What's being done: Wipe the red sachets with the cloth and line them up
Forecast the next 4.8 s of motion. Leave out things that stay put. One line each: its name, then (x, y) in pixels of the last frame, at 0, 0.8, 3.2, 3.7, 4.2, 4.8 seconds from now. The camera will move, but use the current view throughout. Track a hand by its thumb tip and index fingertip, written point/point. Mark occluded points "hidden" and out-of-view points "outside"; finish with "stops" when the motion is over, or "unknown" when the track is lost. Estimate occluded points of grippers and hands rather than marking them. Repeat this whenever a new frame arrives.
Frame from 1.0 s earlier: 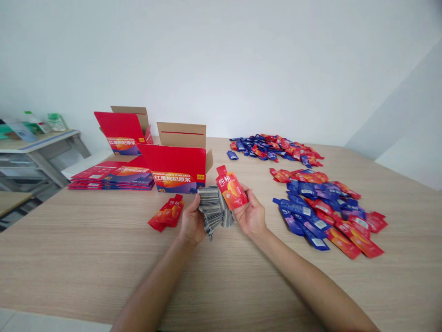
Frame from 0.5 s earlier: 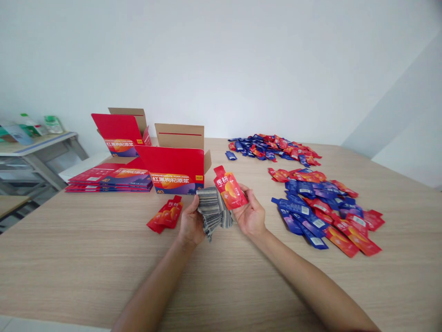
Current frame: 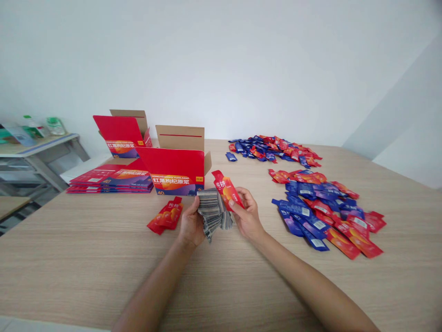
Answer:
grey striped cloth: (213, 212) (210, 221) (234, 239) stops
red sachet: (228, 193) (212, 199) (173, 208) (157, 216) stops
red sachet: hidden hidden hidden hidden (293, 192) (247, 201)
left hand: (199, 197)/(211, 194) (200, 196)/(214, 193) (166, 205)/(164, 201) (231, 221)/(218, 205) (188, 205)/(173, 196) (173, 204)/(162, 195)
right hand: (230, 201)/(234, 190) (222, 214)/(214, 204) (301, 203)/(302, 205) (295, 198)/(292, 199) (300, 183)/(298, 189) (249, 191)/(257, 198)

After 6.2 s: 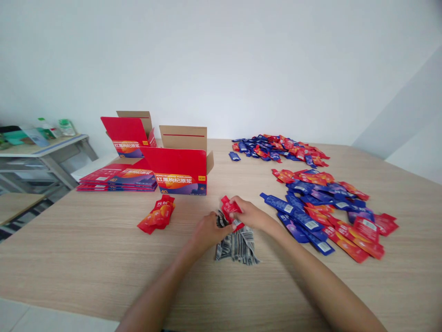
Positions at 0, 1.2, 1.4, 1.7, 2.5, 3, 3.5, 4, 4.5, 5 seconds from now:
grey striped cloth: (235, 243) (220, 226) (219, 219) (218, 226) (213, 228) (202, 214) (224, 233) (205, 218) (213, 201) (209, 224)
red sachet: (232, 212) (227, 203) (233, 191) (225, 195) (220, 198) (214, 206) (225, 194) (213, 216) (215, 229) (219, 224)
left hand: (235, 225)/(222, 222) (216, 206)/(222, 206) (213, 204)/(222, 206) (210, 199)/(227, 202) (213, 200)/(224, 199) (201, 196)/(215, 194) (218, 205)/(231, 205) (202, 198)/(213, 200) (205, 198)/(217, 201) (210, 200)/(222, 200)
right hand: (234, 215)/(231, 208) (230, 200)/(226, 190) (238, 190)/(236, 182) (229, 200)/(228, 193) (223, 208)/(217, 189) (218, 216)/(211, 199) (224, 206)/(222, 187) (211, 241)/(208, 206) (213, 259)/(206, 212) (214, 242)/(212, 203)

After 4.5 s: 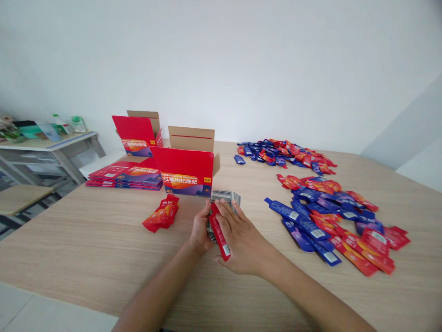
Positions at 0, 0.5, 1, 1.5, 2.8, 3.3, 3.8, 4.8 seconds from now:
grey striped cloth: (221, 203) (217, 225) (220, 212) (216, 223) (212, 213) (216, 220) (218, 215) (220, 199)
red sachet: (220, 231) (224, 227) (234, 228) (225, 208) (219, 220) (218, 207) (237, 216) (234, 208)
left hand: (211, 200)/(223, 204) (216, 202)/(227, 203) (209, 199)/(224, 204) (207, 198)/(224, 199) (205, 197)/(220, 196) (211, 198)/(225, 200) (206, 195)/(219, 195) (229, 213)/(227, 203)
right hand: (217, 261)/(212, 214) (218, 244)/(217, 205) (231, 242)/(218, 221) (232, 205)/(230, 203) (219, 239)/(214, 211) (231, 233)/(216, 209) (240, 221)/(225, 209) (238, 202)/(232, 193)

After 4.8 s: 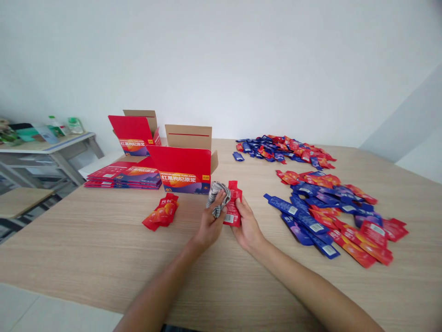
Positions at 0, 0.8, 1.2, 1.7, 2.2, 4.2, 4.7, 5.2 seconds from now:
grey striped cloth: (218, 196) (235, 212) (233, 221) (228, 227) (222, 222) (216, 222) (218, 201) (211, 221)
red sachet: (233, 205) (242, 196) (247, 191) (235, 191) (233, 191) (229, 204) (213, 233) (220, 216)
left hand: (227, 210)/(226, 200) (241, 233)/(246, 211) (237, 216)/(240, 213) (224, 207)/(234, 209) (216, 201)/(229, 202) (212, 196)/(219, 195) (204, 196)/(218, 197) (211, 197)/(221, 197)

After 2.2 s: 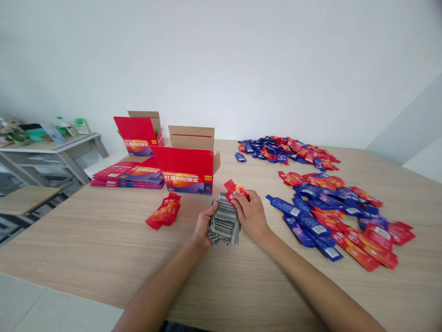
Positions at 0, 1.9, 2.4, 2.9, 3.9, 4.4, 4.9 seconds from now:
grey striped cloth: (224, 222) (218, 222) (220, 201) (213, 220) (245, 241) (240, 242) (240, 242)
red sachet: (235, 192) (231, 204) (215, 233) (222, 216) (244, 203) (236, 209) (226, 202)
left hand: (219, 201)/(231, 202) (214, 197)/(221, 195) (206, 196)/(221, 197) (214, 197)/(223, 197) (241, 217)/(247, 218) (231, 207)/(232, 207) (225, 204)/(219, 200)
right hand: (235, 201)/(231, 195) (238, 211)/(222, 200) (225, 238)/(208, 224) (228, 228)/(217, 209) (252, 180)/(247, 195) (243, 188)/(237, 205) (229, 202)/(229, 194)

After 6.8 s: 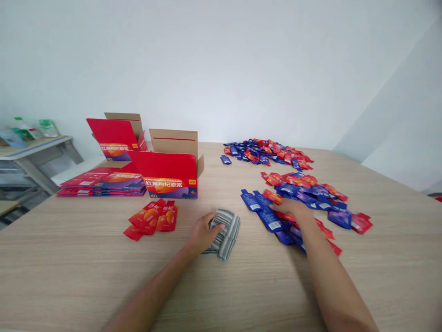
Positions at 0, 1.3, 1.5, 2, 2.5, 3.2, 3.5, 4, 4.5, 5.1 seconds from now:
grey striped cloth: (224, 232) (216, 220) (214, 220) (209, 227) (200, 220) (213, 233) (208, 230) (202, 223) (198, 219) (201, 206)
red sachet: hidden (279, 205) (272, 188) (225, 216) (218, 221) (229, 215) (225, 214) (221, 221) (217, 206) (207, 227)
left hand: (223, 225)/(220, 224) (207, 210)/(216, 210) (209, 211)/(218, 211) (213, 212)/(222, 210) (208, 210)/(213, 206) (220, 219)/(225, 216) (211, 211)/(219, 211) (201, 206)/(217, 206) (195, 202)/(211, 199) (192, 203)/(212, 205)

